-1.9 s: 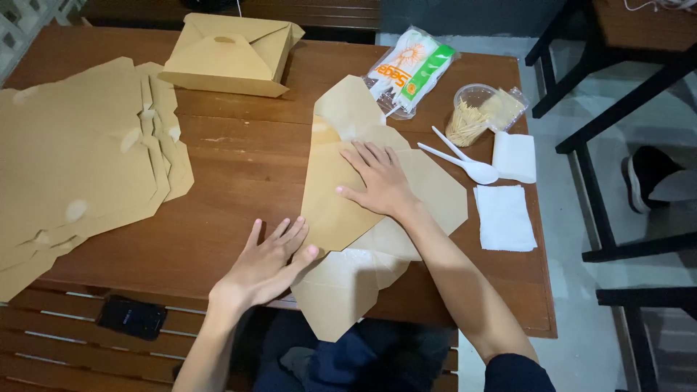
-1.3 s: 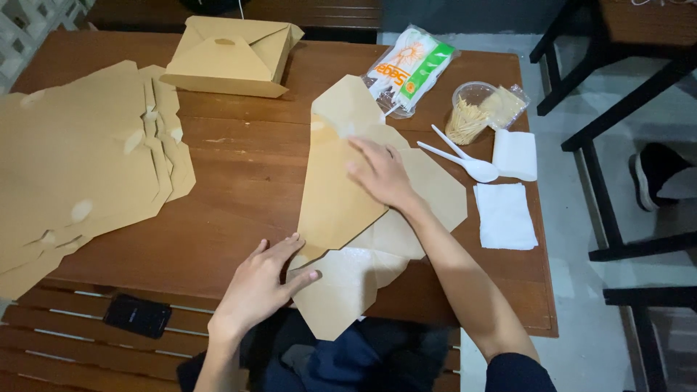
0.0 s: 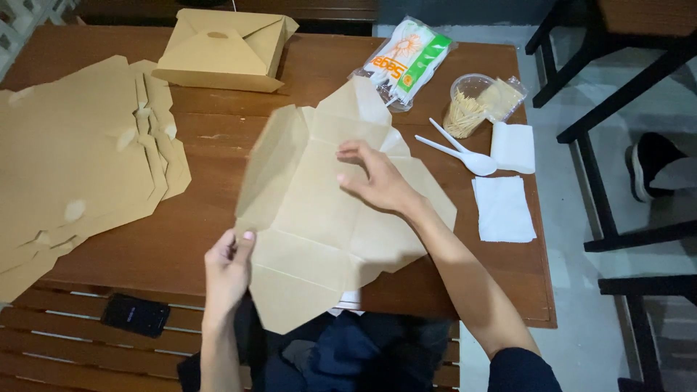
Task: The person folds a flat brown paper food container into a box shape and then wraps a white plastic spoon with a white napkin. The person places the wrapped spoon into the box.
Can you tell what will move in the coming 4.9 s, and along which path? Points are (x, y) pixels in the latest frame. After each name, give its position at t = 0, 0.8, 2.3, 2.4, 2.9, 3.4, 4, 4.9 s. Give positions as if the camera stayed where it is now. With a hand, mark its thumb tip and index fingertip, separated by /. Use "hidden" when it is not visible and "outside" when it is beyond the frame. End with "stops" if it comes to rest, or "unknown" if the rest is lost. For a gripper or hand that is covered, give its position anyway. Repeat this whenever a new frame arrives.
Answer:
left hand: (248, 232)/(256, 232) (226, 225)/(229, 204) (282, 267)/(267, 232) (282, 264)/(267, 229) (288, 211)/(270, 188) (291, 176)/(270, 156) (291, 183)/(268, 162) (282, 250)/(265, 221)
right hand: (338, 183)/(340, 149) (332, 196)/(348, 178) (312, 224)/(298, 202) stops

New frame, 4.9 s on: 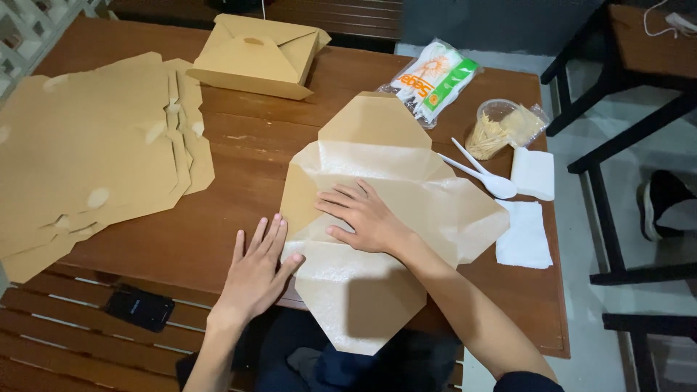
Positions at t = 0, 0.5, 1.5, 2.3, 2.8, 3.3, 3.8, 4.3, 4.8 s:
left hand: (301, 254)/(286, 224) (299, 269)/(284, 233) (318, 184)/(300, 165) (318, 179)/(294, 156) (314, 214)/(290, 188) (305, 256)/(286, 225) (300, 263)/(284, 229) (307, 225)/(290, 202) (317, 197)/(299, 176)

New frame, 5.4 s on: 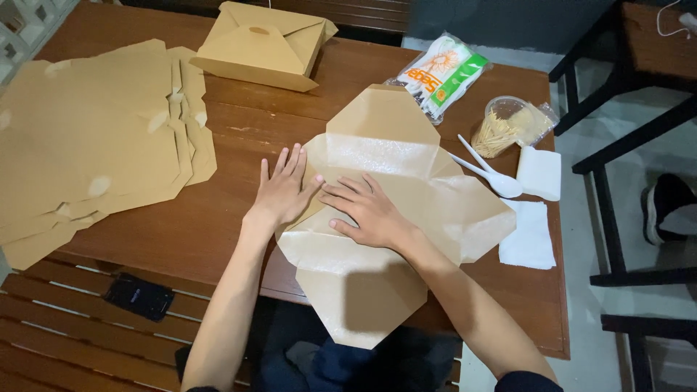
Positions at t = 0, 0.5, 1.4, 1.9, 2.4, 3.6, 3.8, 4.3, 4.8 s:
left hand: (322, 176)/(304, 153) (322, 202)/(302, 178) (310, 238)/(294, 210) (309, 251)/(291, 220) (306, 251)/(291, 219) (279, 202)/(280, 195) (297, 205)/(292, 194) (344, 224)/(330, 202) (350, 231)/(337, 212)
right hand: (332, 222)/(321, 198) (331, 221)/(321, 197) (329, 221)/(320, 198) (331, 222)/(320, 198) (331, 229)/(332, 195) (342, 225)/(352, 181) (341, 225)/(350, 178) (376, 195)/(370, 144) (344, 207)/(338, 185)

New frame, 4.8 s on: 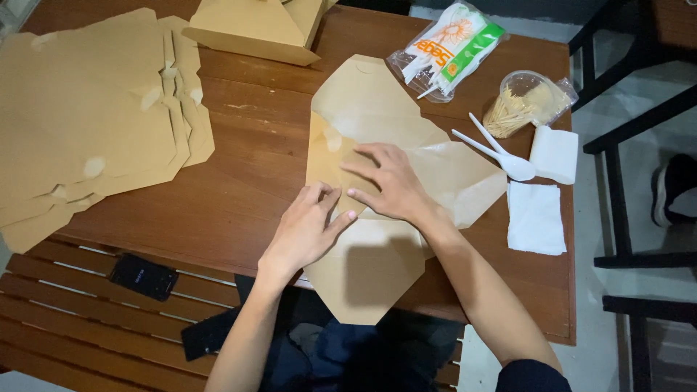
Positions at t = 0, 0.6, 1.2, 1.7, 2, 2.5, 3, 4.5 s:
left hand: (354, 217)/(340, 196) (331, 226)/(325, 214) (350, 198)/(326, 187) (357, 168)/(328, 151) (358, 166)/(329, 141) (343, 202)/(318, 181) (335, 207)/(314, 188) (328, 231)/(307, 210)

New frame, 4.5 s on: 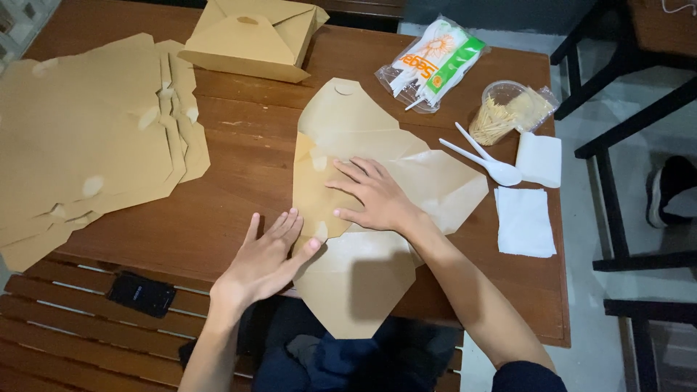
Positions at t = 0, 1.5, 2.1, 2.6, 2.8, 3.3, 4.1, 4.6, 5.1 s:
left hand: (319, 239)/(300, 221) (331, 186)/(304, 172) (326, 213)/(302, 195) (318, 241)/(299, 230) (317, 240)/(299, 229) (322, 200)/(305, 189) (326, 203)/(306, 186) (314, 239)/(300, 223) (311, 218)/(299, 208)

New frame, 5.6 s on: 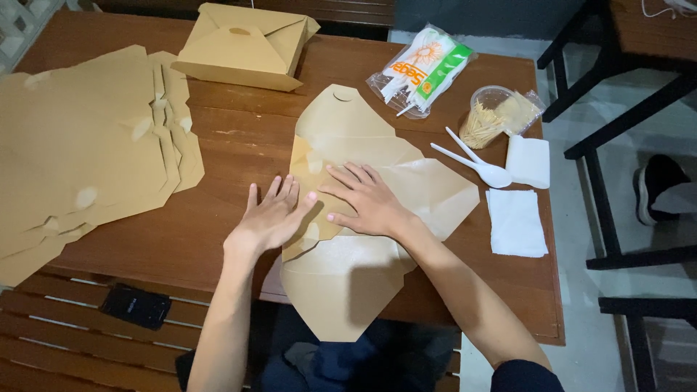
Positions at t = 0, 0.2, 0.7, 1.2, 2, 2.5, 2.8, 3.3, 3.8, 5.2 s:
left hand: (315, 192)/(296, 186) (321, 180)/(298, 172) (323, 199)/(300, 186) (316, 235)/(297, 223) (317, 214)/(298, 206) (320, 181)/(299, 174) (323, 184)/(299, 173) (320, 218)/(298, 203) (313, 245)/(292, 232) (324, 181)/(299, 173)

